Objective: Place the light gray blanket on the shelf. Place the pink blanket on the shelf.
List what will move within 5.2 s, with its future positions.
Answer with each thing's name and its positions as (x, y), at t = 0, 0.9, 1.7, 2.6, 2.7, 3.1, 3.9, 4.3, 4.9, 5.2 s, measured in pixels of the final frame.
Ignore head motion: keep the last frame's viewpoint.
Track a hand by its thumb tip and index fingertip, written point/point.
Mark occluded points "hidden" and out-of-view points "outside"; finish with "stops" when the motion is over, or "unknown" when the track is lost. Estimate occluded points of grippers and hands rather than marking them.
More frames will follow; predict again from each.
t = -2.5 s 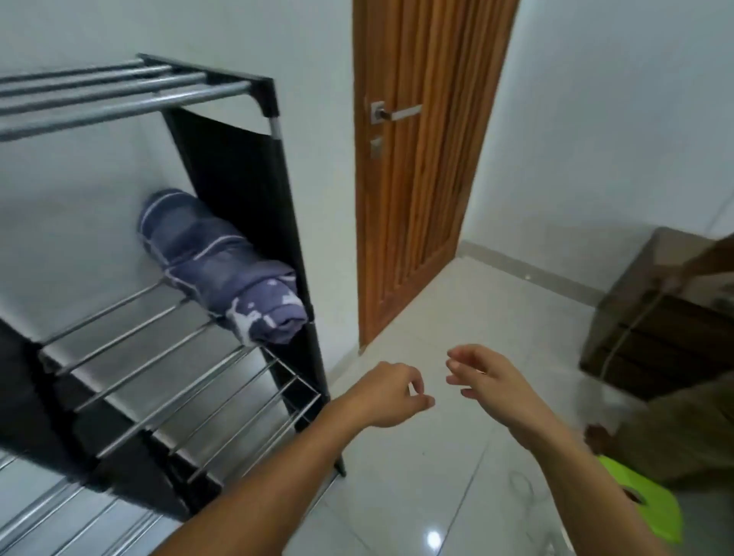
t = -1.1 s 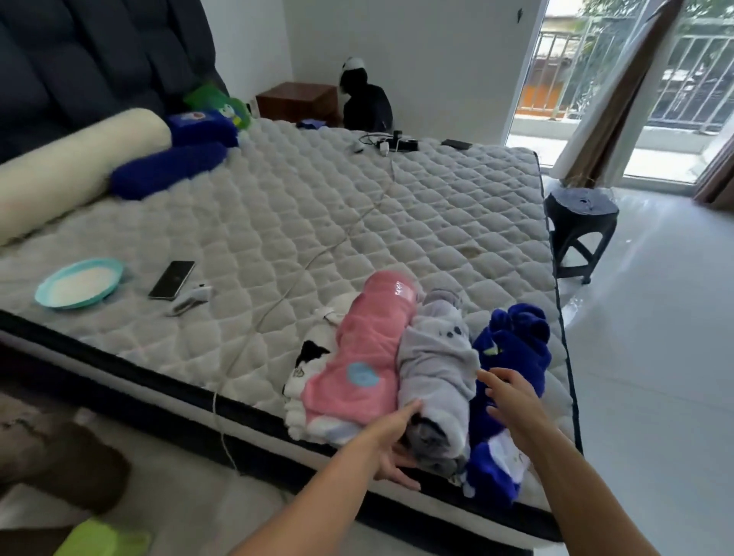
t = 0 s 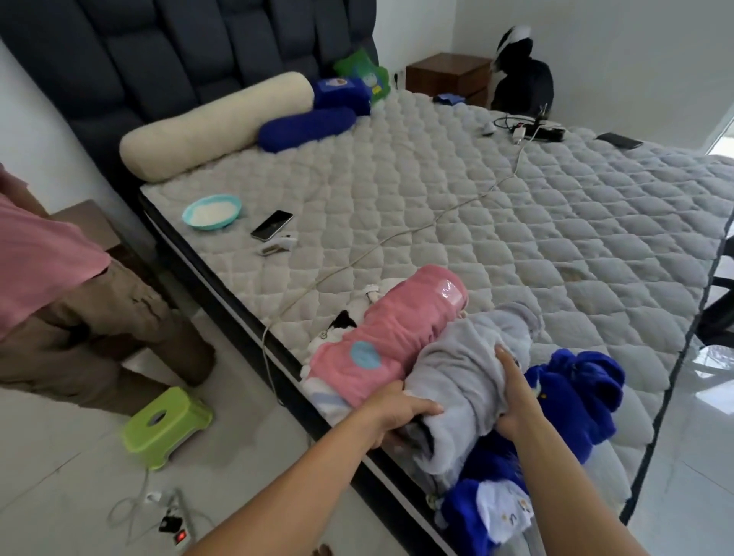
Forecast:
light gray rolled blanket: (468, 384) outside hidden hidden hidden hidden hidden hidden hidden hidden
left hand: (450, 407)/(430, 397) outside unknown
right hand: (493, 340)/(471, 357) outside unknown

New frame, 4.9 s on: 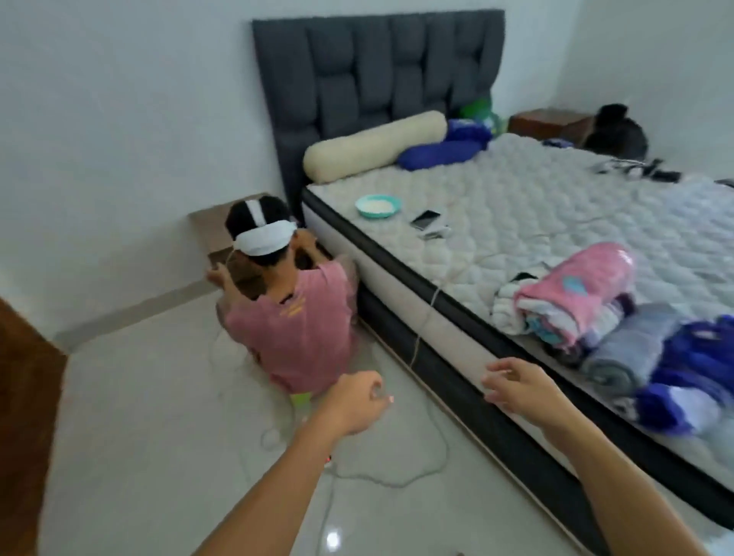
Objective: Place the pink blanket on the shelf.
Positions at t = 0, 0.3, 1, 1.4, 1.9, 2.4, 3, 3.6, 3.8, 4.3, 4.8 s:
pink rolled blanket with blue dot: (576, 291) (576, 291) (576, 291) (583, 291) (605, 274) (517, 262) (341, 472) hidden hidden hidden hidden
left hand: (393, 399)/(383, 391) (543, 366)/(529, 367) (573, 287)/(551, 312) (570, 290)/(550, 310) (585, 280)/(559, 285) (498, 306)/(468, 307) outside unknown
right hand: (482, 385)/(484, 378) (617, 394)/(614, 389) (611, 287)/(615, 299) (592, 270)/(609, 294) (613, 265)/(600, 279) (528, 260)/(511, 262) (368, 501)/(324, 442) unknown

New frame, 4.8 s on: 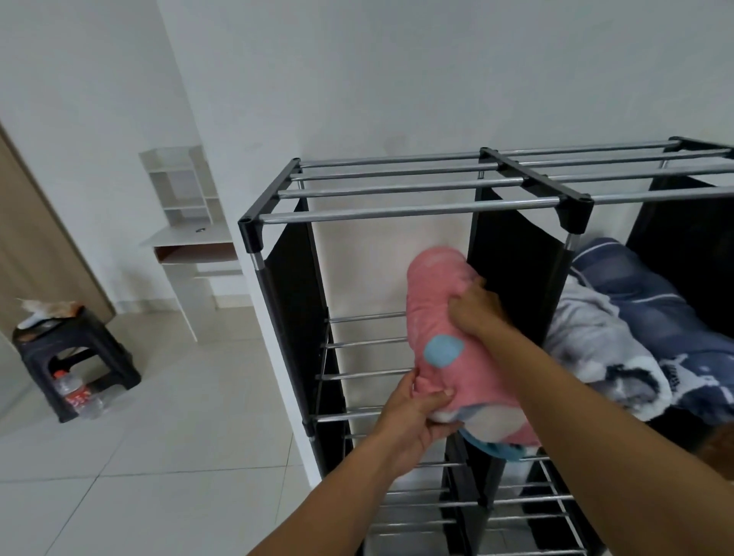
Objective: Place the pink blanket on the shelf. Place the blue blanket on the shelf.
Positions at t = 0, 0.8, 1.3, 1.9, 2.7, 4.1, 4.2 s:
left hand: (457, 395)/(446, 369) (459, 427)/(436, 404) outside unknown
right hand: (454, 297)/(482, 280) (454, 328)/(467, 297) outside unknown

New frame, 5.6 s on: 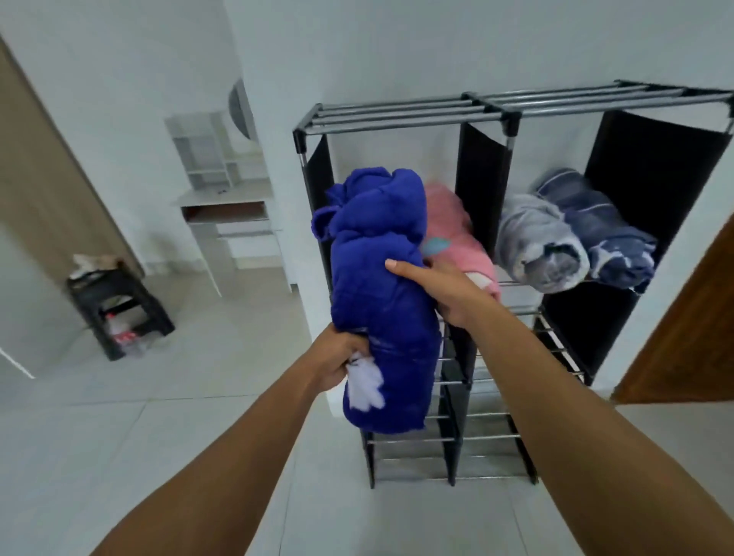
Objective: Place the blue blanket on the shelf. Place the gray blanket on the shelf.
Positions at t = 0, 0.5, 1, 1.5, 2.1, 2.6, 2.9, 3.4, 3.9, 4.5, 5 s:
royal blue rolled blanket: (382, 296) (373, 238) (378, 263) (378, 263) (371, 259) stops
left hand: (370, 359)/(375, 339) (362, 267)/(361, 257) (376, 241)/(366, 236) (379, 254)/(361, 235) (500, 291)/(510, 272) outside unknown
right hand: (379, 267)/(388, 261) (378, 203)/(389, 211) (378, 226)/(385, 229) (394, 240)/(393, 241) (534, 315)/(529, 305) unknown

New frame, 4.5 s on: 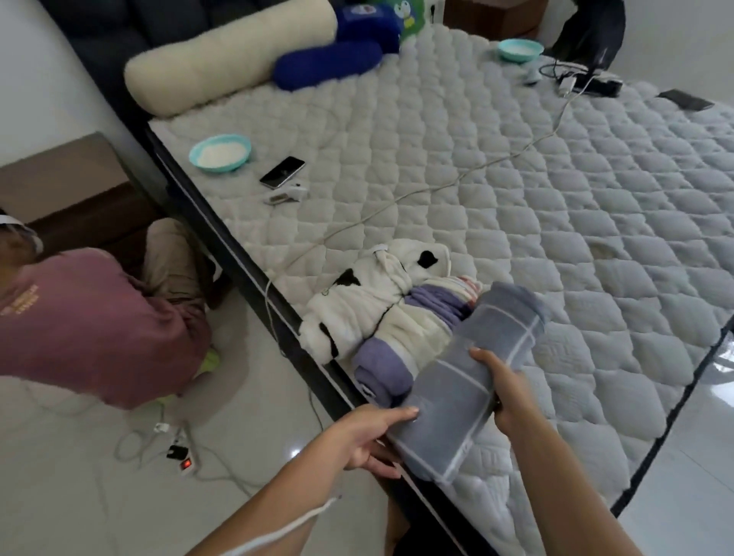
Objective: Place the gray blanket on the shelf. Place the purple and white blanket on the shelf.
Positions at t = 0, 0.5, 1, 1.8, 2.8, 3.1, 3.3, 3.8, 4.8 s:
gray rolled blanket with white lines: (468, 381) outside outside outside outside outside outside outside hidden
left hand: (421, 412)/(409, 425) outside outside outside outside outside outside outside (309, 437)/(304, 442)
right hand: (469, 348)/(485, 357) outside unknown

